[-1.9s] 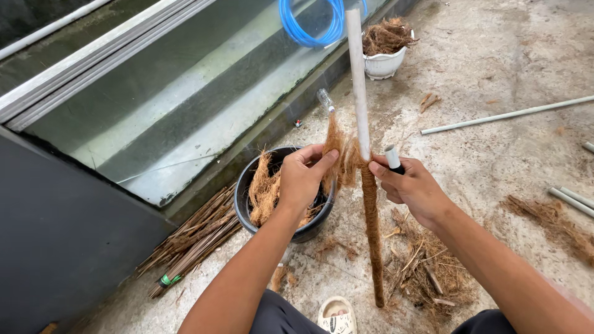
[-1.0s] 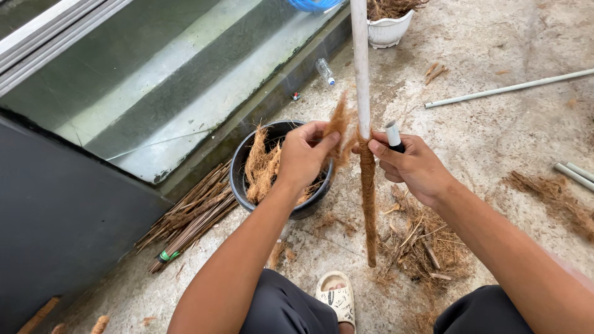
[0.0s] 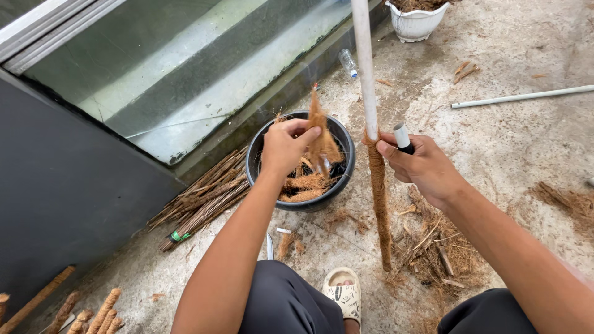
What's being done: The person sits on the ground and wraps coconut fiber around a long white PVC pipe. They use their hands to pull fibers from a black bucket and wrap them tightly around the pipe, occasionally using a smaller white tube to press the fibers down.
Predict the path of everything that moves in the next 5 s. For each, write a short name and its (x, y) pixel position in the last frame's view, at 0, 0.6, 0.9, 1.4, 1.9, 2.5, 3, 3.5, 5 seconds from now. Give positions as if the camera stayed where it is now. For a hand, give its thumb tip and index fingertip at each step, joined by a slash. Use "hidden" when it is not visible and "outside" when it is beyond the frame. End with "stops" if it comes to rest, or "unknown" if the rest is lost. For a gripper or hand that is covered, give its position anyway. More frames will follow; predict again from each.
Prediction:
long white PVC pipe partly wrapped in fiber: (374, 151) (372, 154) (375, 149) (382, 146) (397, 141) (383, 158) (390, 151) stops
short white tube with black thread: (403, 138) (400, 137) (403, 135) (416, 130) (436, 127) (418, 143) (427, 135) stops
tuft of brown coconut fiber: (320, 130) (361, 146) (360, 130) (367, 128) (386, 117) (365, 143) (370, 145) (374, 140) (379, 124)
left hand: (317, 132)/(318, 126) (355, 133)/(356, 130) (348, 127)/(350, 128) (367, 173)/(366, 146) (289, 154)/(281, 145) (364, 138)/(369, 124) (347, 130)/(359, 126) (367, 136)/(361, 110) (373, 141)/(371, 130)
right hand: (379, 145)/(368, 149) (377, 145)/(370, 141) (379, 141)/(373, 143) (391, 134)/(391, 147) (405, 133)/(405, 142) (394, 149)/(393, 157) (400, 144)/(411, 155) (402, 143)/(399, 151) (403, 142)/(398, 149)

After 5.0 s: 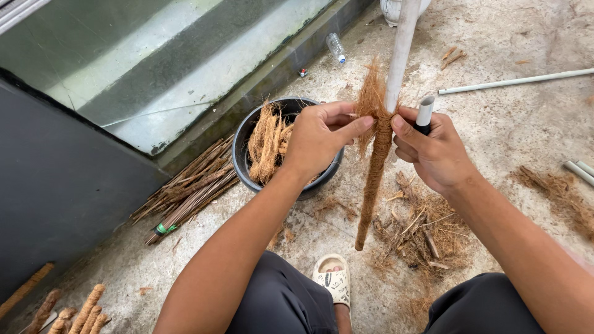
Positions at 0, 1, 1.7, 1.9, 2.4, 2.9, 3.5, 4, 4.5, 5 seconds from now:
long white PVC pipe partly wrapped in fiber: (385, 128) (378, 136) (391, 119) (383, 121) (393, 121) (385, 151) (402, 170) (402, 180) (388, 185) (410, 192)
short white tube with black thread: (424, 114) (412, 120) (429, 107) (418, 112) (424, 109) (399, 131) (404, 155) (398, 168) (389, 175) (394, 175)
tuft of brown coconut fiber: (370, 102) (360, 106) (335, 96) (346, 100) (325, 85) (375, 97) (387, 152) (385, 167) (383, 181) (380, 194)
left hand: (365, 121)/(362, 109) (363, 116)/(365, 132) (343, 102)/(344, 92) (358, 103)/(358, 95) (325, 88)/(333, 82) (361, 121)/(379, 115) (373, 165)/(394, 135) (381, 180)/(383, 157) (377, 197)/(362, 172) (372, 182)/(383, 170)
right hand: (396, 121)/(390, 129) (385, 129)/(373, 122) (401, 113)/(395, 117) (392, 117)/(382, 117) (396, 114)/(388, 111) (379, 143)/(385, 155) (388, 168)/(401, 178) (385, 180)/(397, 187) (378, 187)/(388, 190) (384, 188)/(405, 199)

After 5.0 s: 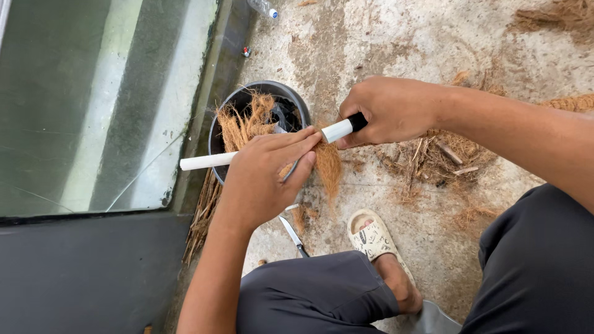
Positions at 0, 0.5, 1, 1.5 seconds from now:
short white tube with black thread: (343, 128) (342, 131) (348, 130) (338, 142)
tuft of brown coconut fiber: (328, 165) (331, 153) hidden hidden
left hand: (312, 157)/(318, 138) (344, 163)/(320, 145) (338, 161)/(323, 155) (335, 168)/(314, 167)
right hand: (339, 147)/(367, 145) (339, 151)/(362, 148) (348, 150)/(379, 150) (342, 152)/(351, 146)

